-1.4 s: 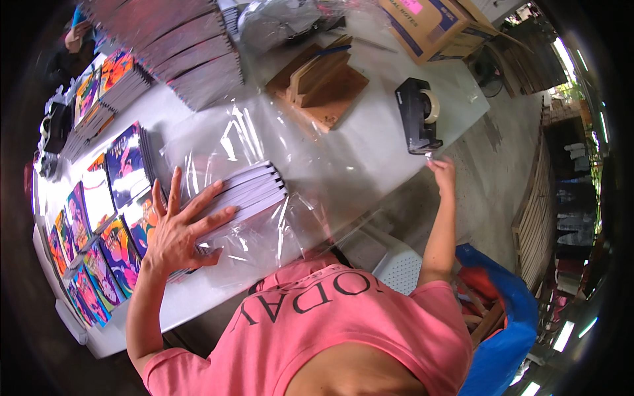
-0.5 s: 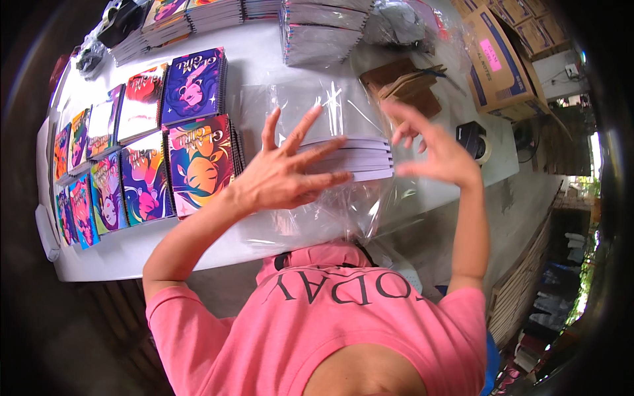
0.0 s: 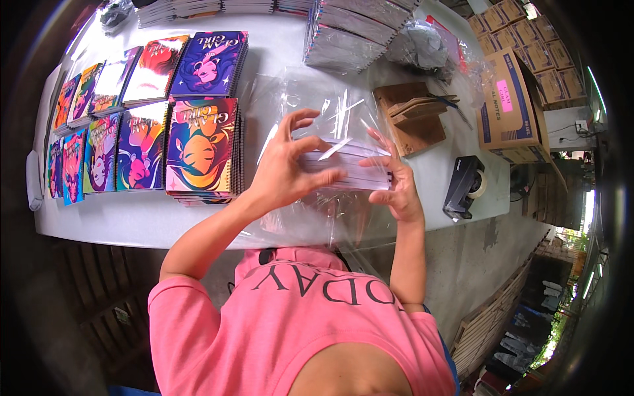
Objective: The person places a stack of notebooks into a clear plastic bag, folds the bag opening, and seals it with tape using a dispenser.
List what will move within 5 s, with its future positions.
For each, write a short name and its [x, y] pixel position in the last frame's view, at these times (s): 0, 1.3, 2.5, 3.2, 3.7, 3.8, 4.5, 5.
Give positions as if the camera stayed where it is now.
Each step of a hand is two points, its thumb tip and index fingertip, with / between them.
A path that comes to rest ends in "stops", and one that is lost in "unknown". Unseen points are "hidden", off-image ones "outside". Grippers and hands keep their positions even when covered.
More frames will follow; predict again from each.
stack of spiral notebooks: [342, 166] [341, 167] [333, 164] [343, 164] [341, 165] [342, 165] [346, 177] [373, 159]
clear plastic bag: [342, 170] [344, 176] [337, 175] [343, 174] [341, 176] [341, 177] [346, 185] [385, 162]
left hand: [342, 176]/[331, 158] [321, 188]/[334, 187] [313, 183]/[326, 188] [325, 194]/[346, 187] [324, 197]/[333, 190] [327, 197]/[335, 190] [333, 197]/[360, 152] [336, 204]/[325, 114]
right hand: [362, 186]/[362, 168] [445, 211]/[449, 194] [467, 225]/[470, 222] [388, 188]/[369, 185] [342, 200]/[329, 199] [339, 204]/[326, 204] [322, 190]/[321, 197] [383, 185]/[364, 152]

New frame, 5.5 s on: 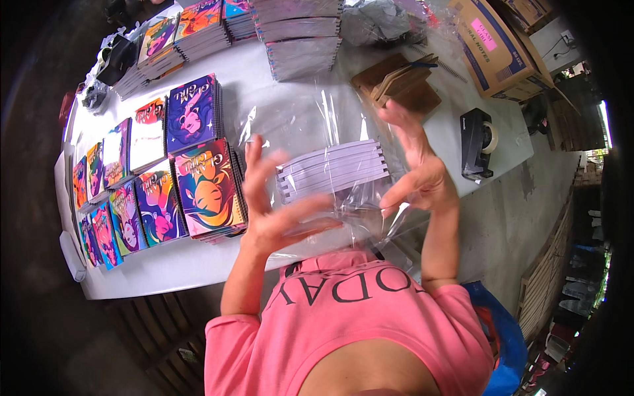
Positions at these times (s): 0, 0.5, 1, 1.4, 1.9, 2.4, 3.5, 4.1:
clear plastic bag: [335, 178] [339, 190] [335, 202] [337, 190] [329, 186] [328, 185] [332, 186] [329, 182]
left hand: [339, 211]/[312, 185] [359, 227]/[346, 235] [368, 242]/[354, 263] [365, 225]/[371, 238] [283, 231]/[265, 210] [279, 223]/[290, 196] [286, 225]/[343, 180] [275, 228]/[334, 179]
right hand: [386, 215]/[385, 188] [399, 236]/[396, 208] [369, 173]/[360, 151] [430, 186]/[435, 148] [368, 209]/[336, 190] [379, 216]/[340, 196] [481, 110]/[477, 104] [487, 159]/[480, 163]

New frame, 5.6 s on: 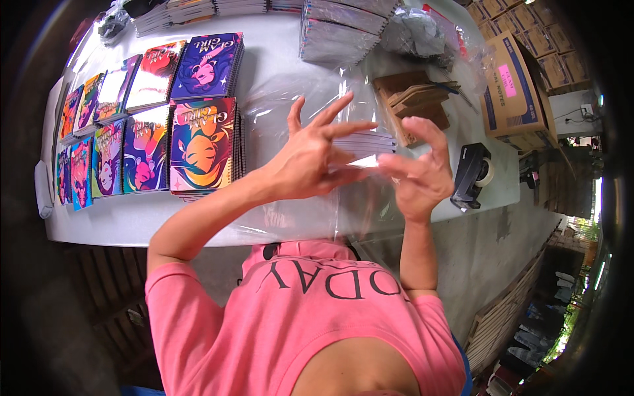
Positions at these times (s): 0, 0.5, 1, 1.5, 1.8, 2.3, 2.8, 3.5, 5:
stack of spiral notebooks: [349, 153] [339, 153] [345, 158] [344, 153] [340, 151] [339, 153] [345, 152] [333, 156] hidden
clear plastic bag: [352, 163] [340, 142] [347, 158] [347, 160] [344, 158] [343, 161] [347, 161] [335, 159] hidden
left hand: [350, 183]/[348, 174] [351, 125]/[346, 100] [339, 161]/[353, 136] [323, 171]/[338, 168] [318, 168]/[332, 167] [319, 169]/[333, 168] [327, 172]/[342, 166] [333, 179]/[327, 113] [395, 206]/[412, 177]
right hand: [371, 177]/[386, 149] [356, 140]/[387, 87] [365, 144]/[360, 140] [484, 196]/[495, 195] [475, 192]/[467, 198] [460, 222]/[455, 222] [411, 198]/[385, 208] [343, 189]/[345, 210] unknown

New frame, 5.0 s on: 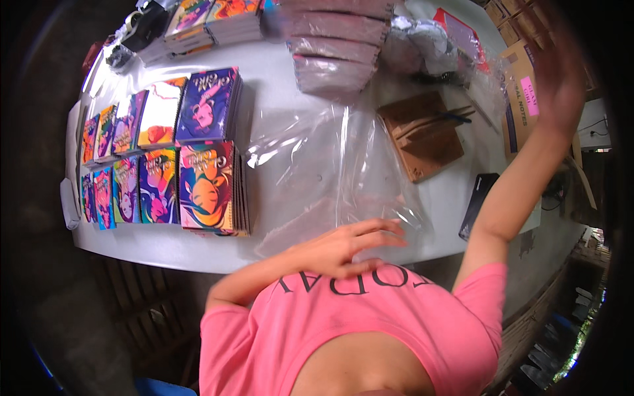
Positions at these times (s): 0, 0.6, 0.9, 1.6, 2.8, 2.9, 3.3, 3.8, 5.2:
notebook with orange-faced girl cover: [207, 186] [207, 186] [207, 186] [147, 296] hidden hidden hidden hidden hidden
notebook with pink girl on dark purple cover: [158, 186] [158, 186] [158, 186] [144, 295] [116, 248] hidden hidden hidden hidden
notebook with green cover: [126, 190] [126, 190] [126, 190] [126, 190] [88, 222] [89, 257] [95, 252] hidden hidden
notebook with pink girl on light blue cover: [103, 197] [103, 197] [103, 197] [103, 197] [103, 197] [103, 197] [108, 184] [104, 239] hidden
notebook with orange and pink cover: [89, 139] [89, 139] [89, 139] [89, 139] [89, 139] [89, 139] [89, 139] [89, 139] [98, 196]
left hand: [372, 264]/[396, 236] [302, 171]/[290, 153] [265, 243]/[271, 242] [120, 276]/[134, 256] [101, 261]/[106, 236] [97, 254]/[102, 226] [96, 273]/[95, 243] [103, 259]/[106, 239] [90, 214]/[94, 199]

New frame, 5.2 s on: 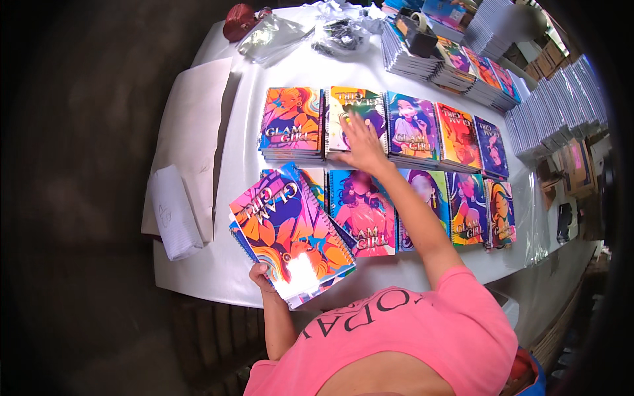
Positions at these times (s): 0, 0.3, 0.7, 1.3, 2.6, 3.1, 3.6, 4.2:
notebook with orange and pink cover: [290, 233] [307, 242] hidden hidden hidden hidden hidden hidden
notebook with cream cover: [357, 121] [336, 148] hidden hidden hidden hidden hidden hidden
notebook with violet and teal cover: [412, 127] [412, 127] [413, 127] [410, 197] hidden hidden hidden hidden
notebook with navy Glam Girl cover: [491, 148] [491, 148] [491, 148] [491, 148] [492, 147] [552, 189] hidden hidden
right hand: [340, 147]/[339, 125] [372, 158]/[366, 149] [406, 150]/[402, 133] [434, 163]/[430, 160] [477, 175]/[478, 146] [521, 222]/[528, 203] [522, 259]/[527, 255] [549, 235]/[548, 213]

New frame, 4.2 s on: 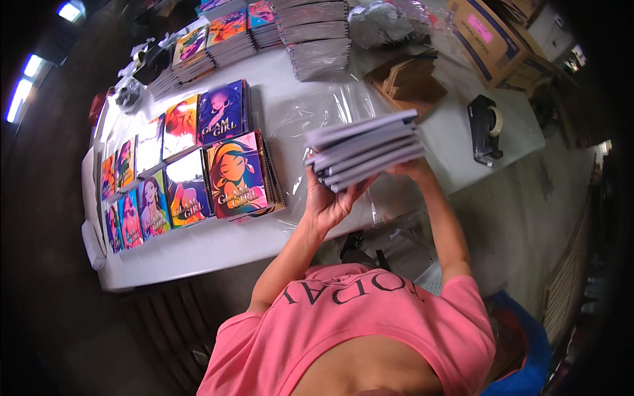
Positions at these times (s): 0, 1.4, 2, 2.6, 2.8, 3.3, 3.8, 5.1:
stack of spiral notebooks with blue-pink back cover: [365, 148] [363, 170] [359, 151] [370, 142] [368, 142] [368, 144] [372, 151] [349, 139]
clear plastic bag: [327, 134] [327, 134] [327, 134] [327, 134] [328, 157] [332, 157] [330, 162] [323, 159]
left hand: [311, 155]/[358, 153] [351, 185]/[319, 158] [356, 177]/[322, 157] [328, 163]/[319, 142] [320, 148]/[305, 136] [296, 128]/[283, 109] [281, 156]/[250, 124] [273, 161]/[246, 130]
right hand: [385, 170]/[385, 132] [374, 169]/[377, 147] [368, 176]/[371, 146] [376, 138]/[375, 135] [375, 138]/[374, 136] [374, 141]/[374, 139] [380, 147]/[378, 141] [357, 135]/[359, 136]

